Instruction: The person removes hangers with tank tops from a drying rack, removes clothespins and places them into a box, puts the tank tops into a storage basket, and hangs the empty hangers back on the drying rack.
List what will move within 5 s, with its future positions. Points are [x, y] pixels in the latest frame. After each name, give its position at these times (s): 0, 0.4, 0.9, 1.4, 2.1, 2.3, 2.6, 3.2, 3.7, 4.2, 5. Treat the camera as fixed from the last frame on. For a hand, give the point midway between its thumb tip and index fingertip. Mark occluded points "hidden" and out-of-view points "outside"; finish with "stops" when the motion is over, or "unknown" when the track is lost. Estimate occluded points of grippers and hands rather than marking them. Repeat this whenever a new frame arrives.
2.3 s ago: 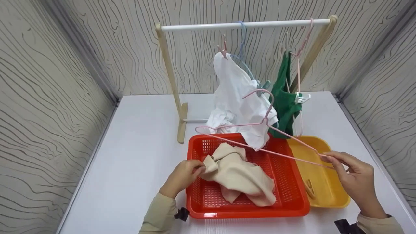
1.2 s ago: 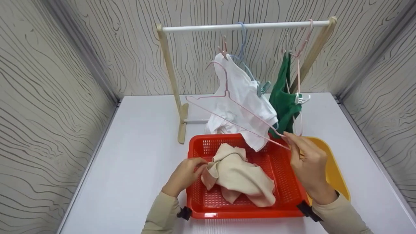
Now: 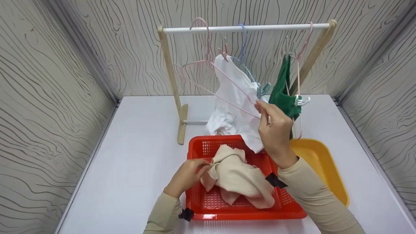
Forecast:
pink wire hanger: [211, 75] [203, 69] [197, 72] [189, 76] [186, 78] [180, 77] stops
left hand: [216, 172] [215, 172] [215, 172] [215, 172] [216, 173] [216, 173] [216, 172] [220, 167] stops
right hand: [262, 110] [251, 101] [240, 100] [227, 109] [218, 126] [219, 127] [224, 126] [244, 116] [266, 110] [271, 107] [278, 106]

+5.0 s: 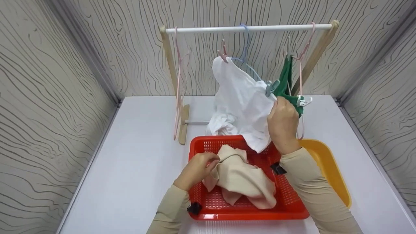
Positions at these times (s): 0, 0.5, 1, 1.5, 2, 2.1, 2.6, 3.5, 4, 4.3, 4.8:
blue wire hanger: [244, 62] [245, 62] [245, 62] [250, 57] [253, 59] [254, 59] [252, 61] [251, 63] [251, 63] [258, 62] [264, 64]
white tank top: [242, 103] [243, 103] [243, 103] [245, 98] [245, 100] [245, 100] [245, 100] [245, 101] [245, 100] [250, 99] [255, 102]
teal clothespin: [272, 88] [274, 87] [274, 88] [281, 86] [283, 92] [283, 93] [282, 96] [280, 99] [283, 98] [289, 99] [294, 101]
pink clothespin: [224, 53] [223, 54] [223, 54] [226, 46] [227, 48] [227, 47] [225, 49] [223, 51] [223, 50] [230, 49] [237, 49]
left hand: [225, 167] [224, 167] [223, 166] [224, 167] [228, 165] [230, 164] [242, 155] [256, 149] [254, 143] [249, 140] [240, 127]
right hand: [280, 106] [283, 106] [283, 107] [288, 107] [289, 113] [289, 114] [289, 118] [288, 121] [290, 122] [295, 121] [300, 123]

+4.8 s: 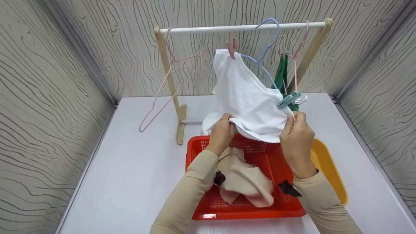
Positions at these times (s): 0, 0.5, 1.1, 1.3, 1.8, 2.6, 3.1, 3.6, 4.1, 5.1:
blue wire hanger: [259, 62] [262, 63] [259, 71] [259, 74] [259, 80] [257, 80] [256, 79] [256, 80] [258, 79] [264, 79]
white tank top: [250, 101] [252, 102] [251, 111] [252, 115] [252, 122] stops
teal clothespin: [289, 99] [292, 101] [290, 106] [290, 109] [289, 112] [288, 113] [288, 113] [289, 114] [290, 113] [296, 114]
pink clothespin: [232, 48] [236, 50] [234, 58] [234, 61] [234, 66] [232, 66] [231, 66] [230, 67] [231, 66] [239, 66]
left hand: [237, 126] [234, 116] [249, 140] [254, 151] [256, 170] [225, 138] [214, 137] [215, 137] [215, 132] [224, 116]
right hand: [295, 121] [297, 124] [296, 128] [297, 131] [297, 134] [295, 134] [295, 135] [296, 135] [297, 136] [303, 136]

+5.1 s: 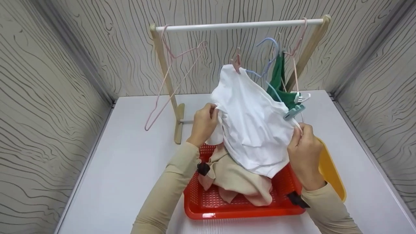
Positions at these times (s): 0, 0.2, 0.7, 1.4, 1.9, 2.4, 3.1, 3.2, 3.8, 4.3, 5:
blue wire hanger: [263, 77] [262, 77] [257, 78] [248, 86] [246, 90] [245, 92] [241, 99] [240, 100] [242, 102] [243, 103] [244, 107]
white tank top: [251, 123] [250, 123] [250, 124] [246, 129] [245, 132] [242, 137] [239, 143] [238, 144] stops
teal clothespin: [294, 112] [294, 112] [292, 113] [287, 115] [285, 118] [284, 120] [283, 123] [283, 123] [284, 126] [286, 126] [289, 127]
pink clothespin: [237, 64] [236, 64] [230, 66] [219, 74] [215, 78] [213, 81] [206, 91] [206, 92] [205, 95] [205, 96] [204, 101]
left hand: [222, 115] [225, 115] [237, 121] [248, 144] [237, 142] [243, 166] [240, 200] [239, 202] [235, 197] [228, 179] [215, 154]
right hand: [301, 134] [301, 134] [299, 134] [294, 136] [293, 138] [292, 138] [291, 142] [291, 143] [293, 144] [294, 145] [296, 145]

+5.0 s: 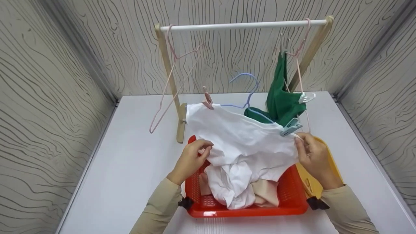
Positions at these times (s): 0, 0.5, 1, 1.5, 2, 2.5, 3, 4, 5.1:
blue wire hanger: [247, 107] [247, 111] [246, 115] [242, 121] [237, 128] [240, 130] [244, 133] stops
white tank top: [241, 146] [241, 149] [242, 151] [242, 154] [240, 158] [241, 159] [242, 160] stops
teal clothespin: [291, 127] [293, 130] [292, 132] [288, 136] [286, 138] [288, 139] [291, 144] [294, 147] [298, 148]
pink clothespin: [207, 100] [207, 106] [205, 110] [201, 118] [196, 127] [197, 131] [199, 132] [202, 135] [203, 136]
left hand: [217, 153] [204, 143] [196, 136] [196, 134] [201, 140] [204, 143] [206, 145] [208, 147] [209, 148]
right hand: [298, 145] [299, 148] [299, 150] [296, 154] stops

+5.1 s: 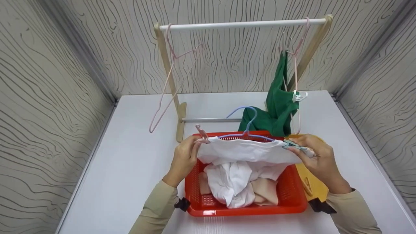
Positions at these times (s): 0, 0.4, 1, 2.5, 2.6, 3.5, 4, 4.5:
teal clothespin: [297, 147] [298, 146] [301, 147] [314, 169] [315, 169] [320, 173] [323, 178] [320, 181]
right hand: [294, 153] [298, 153] [304, 155] [313, 175] [313, 176] [320, 180] [324, 185] [324, 192]

